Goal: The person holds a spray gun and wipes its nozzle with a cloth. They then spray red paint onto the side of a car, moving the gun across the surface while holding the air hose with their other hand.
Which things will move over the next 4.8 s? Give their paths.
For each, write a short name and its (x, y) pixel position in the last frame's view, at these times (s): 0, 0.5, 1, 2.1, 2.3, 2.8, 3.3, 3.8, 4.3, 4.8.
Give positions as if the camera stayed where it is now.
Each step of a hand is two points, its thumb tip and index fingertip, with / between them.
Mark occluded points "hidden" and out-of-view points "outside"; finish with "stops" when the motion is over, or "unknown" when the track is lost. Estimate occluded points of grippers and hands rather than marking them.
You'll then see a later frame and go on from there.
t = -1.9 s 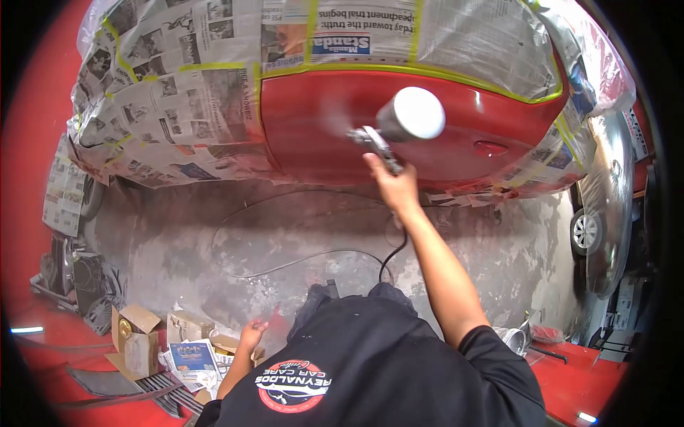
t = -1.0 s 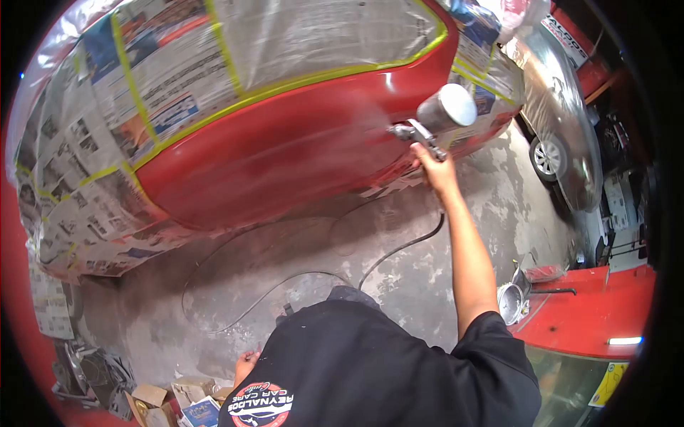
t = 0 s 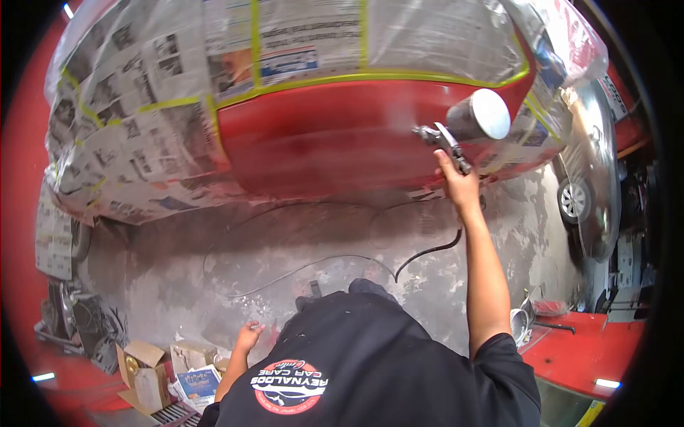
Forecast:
metal spray gun with paint cup: (457, 128) (231, 125) (496, 116) (420, 95) (293, 99) (285, 71) (539, 102) (577, 123) (380, 75) (211, 158)
black air hose: (385, 267) (319, 272) (429, 264) (376, 269) (329, 272) (333, 265) (462, 246) (456, 243) (375, 247) (241, 282)
left hand: (264, 327)/(256, 324) (248, 342)/(242, 340) (266, 330)/(259, 327) (253, 323)/(245, 320) (244, 330)/(238, 328) (245, 339)/(240, 336) (287, 307)/(277, 303) (311, 298)/(301, 294) (271, 300)/(263, 295) (318, 270)/(317, 242)
right hand: (437, 151)/(438, 160) (219, 166)/(243, 161) (478, 133)/(476, 142) (399, 120)/(406, 132) (272, 135)/(288, 137) (263, 100)/(283, 113) (525, 110)/(524, 127) (560, 121)/(560, 139) (356, 104)/(365, 118) (198, 205)/(210, 184)

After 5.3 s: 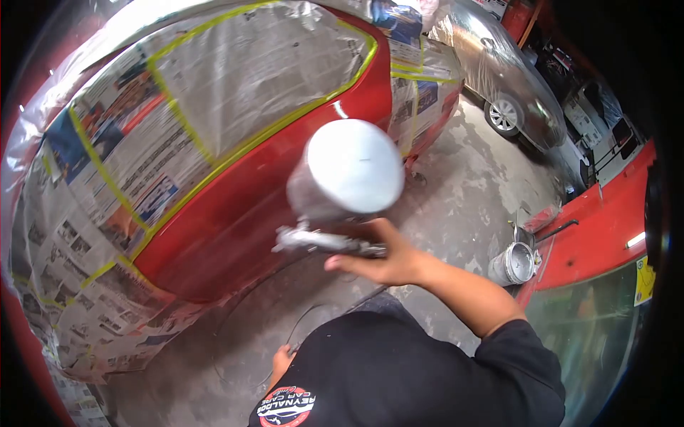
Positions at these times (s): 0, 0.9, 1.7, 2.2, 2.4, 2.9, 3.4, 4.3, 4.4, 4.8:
metal spray gun with paint cup: (326, 208) (471, 101) (465, 88) (453, 76) (468, 72) (461, 63) (458, 68) (458, 53) (461, 49) (498, 77)
black air hose: (353, 307) (435, 196) (424, 197) (424, 193) (426, 187) (435, 183) (433, 181) (440, 167) stops
left hand: (298, 351)/(290, 349) (369, 284)/(357, 291) (362, 291)/(351, 298) (353, 296)/(341, 303) (359, 291)/(349, 297) (360, 286)/(351, 291) (356, 283)/(350, 290) (371, 276)/(363, 282) (373, 275)/(365, 281) (378, 265)/(367, 273)
right hand: (329, 267)/(323, 241) (465, 111)/(460, 119) (455, 97)/(452, 106) (447, 90)/(443, 100) (456, 80)/(453, 91) (460, 71)/(455, 83) (455, 77)/(449, 87) (457, 62)/(451, 70) (458, 57)/(452, 64) (486, 80)/(480, 88)

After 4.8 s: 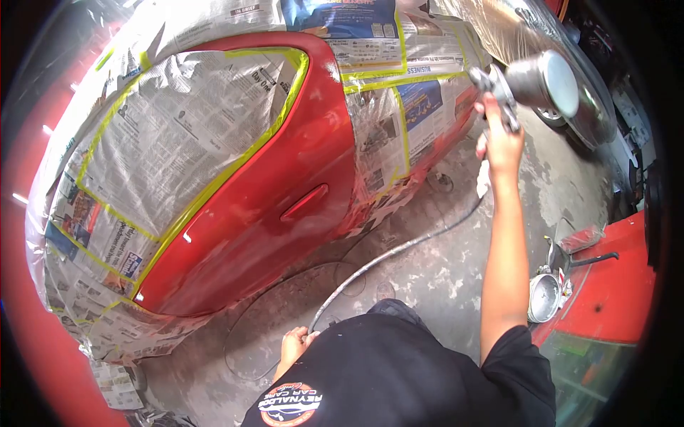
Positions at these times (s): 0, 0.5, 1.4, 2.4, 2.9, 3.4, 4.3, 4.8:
metal spray gun with paint cup: (513, 88) (539, 244) (460, 393) (516, 302) (515, 246) (497, 123) (428, 179) (448, 223)
black air hose: (385, 255) (407, 318) (330, 403) (425, 328) (434, 298) (503, 233) (422, 253) (400, 272)
left hand: (317, 334)/(308, 337) (333, 348)/(328, 337) (297, 419)/(302, 411) (410, 383)/(404, 373) (424, 344)/(415, 341) (413, 362)/(405, 362) (432, 379)/(424, 380) (457, 352)/(455, 350)
right hand: (486, 96)/(479, 108) (521, 265)/(510, 255) (434, 404)/(434, 395) (511, 326)/(509, 313) (511, 267)/(510, 266) (499, 141)/(490, 153) (426, 191)/(427, 205) (449, 240)/(444, 246)

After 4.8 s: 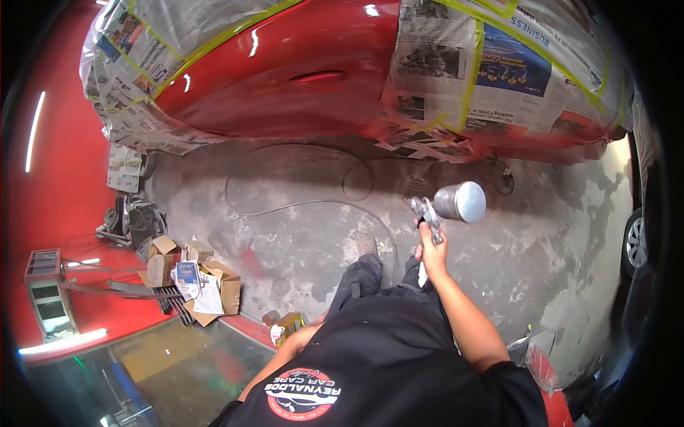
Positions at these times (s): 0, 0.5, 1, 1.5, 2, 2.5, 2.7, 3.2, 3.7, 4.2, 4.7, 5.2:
metal spray gun with paint cup: (440, 208) (441, 248) (392, 285) (362, 309) (330, 310) (257, 288) (245, 294) (246, 290) (271, 211) (269, 176) (265, 212) (296, 259)
black air hose: (353, 205) (324, 215) (286, 232) (269, 241) (241, 244) (218, 212) (215, 213) (227, 223) (247, 189) (245, 172) (255, 173) (287, 198)
left hand: (330, 320)/(337, 318) (311, 344)/(323, 346) (277, 340)/(286, 336) (258, 310)/(276, 301) (245, 297)/(254, 289) (209, 262)/(213, 269) (211, 261)/(212, 262) (195, 236)/(192, 236) (225, 216)/(232, 202) (226, 206)/(233, 194) (228, 206)/(234, 195) (222, 205)/(222, 206)
right hand: (423, 224)/(418, 225) (416, 270)/(418, 256) (362, 296)/(367, 287) (336, 315)/(343, 304) (310, 311)/(315, 302) (247, 284)/(254, 277) (235, 287)/(243, 280) (233, 280)/(241, 276) (263, 204)/(271, 197) (266, 168)/(274, 160) (256, 206)/(266, 202) (280, 252)/(284, 250)

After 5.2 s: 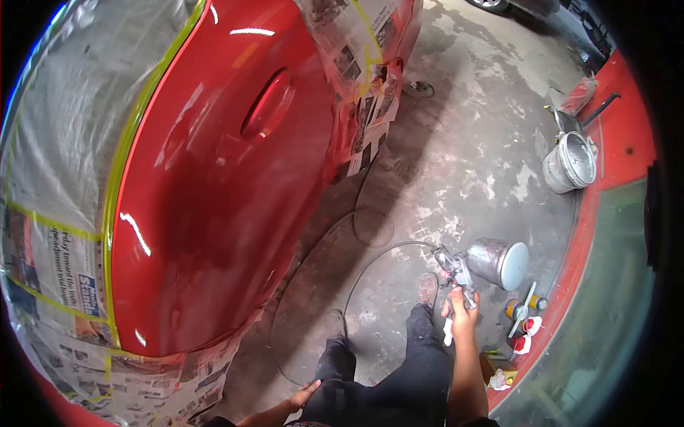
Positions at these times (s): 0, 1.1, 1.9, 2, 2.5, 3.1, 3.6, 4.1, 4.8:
metal spray gun with paint cup: (473, 267) (508, 183) (458, 163) (459, 169) (471, 187) (516, 244) (520, 316) (406, 415) outside
black air hose: (381, 254) (423, 199) (395, 211) (392, 217) (385, 224) (391, 263) (371, 379) (289, 409) outside
left hand: (318, 381)/(316, 384) (410, 336)/(380, 315) (418, 285)/(401, 275) (417, 286)/(400, 278) (417, 299)/(402, 294) (420, 367)/(420, 359) (407, 414)/(405, 418) outside (195, 415)/(199, 411)
right hand: (457, 289)/(451, 289) (504, 205)/(493, 199) (471, 174)/(461, 171) (473, 181)/(466, 177) (481, 206)/(473, 198) (528, 283)/(518, 263) (527, 347)/(521, 337) outside/(400, 422) outside

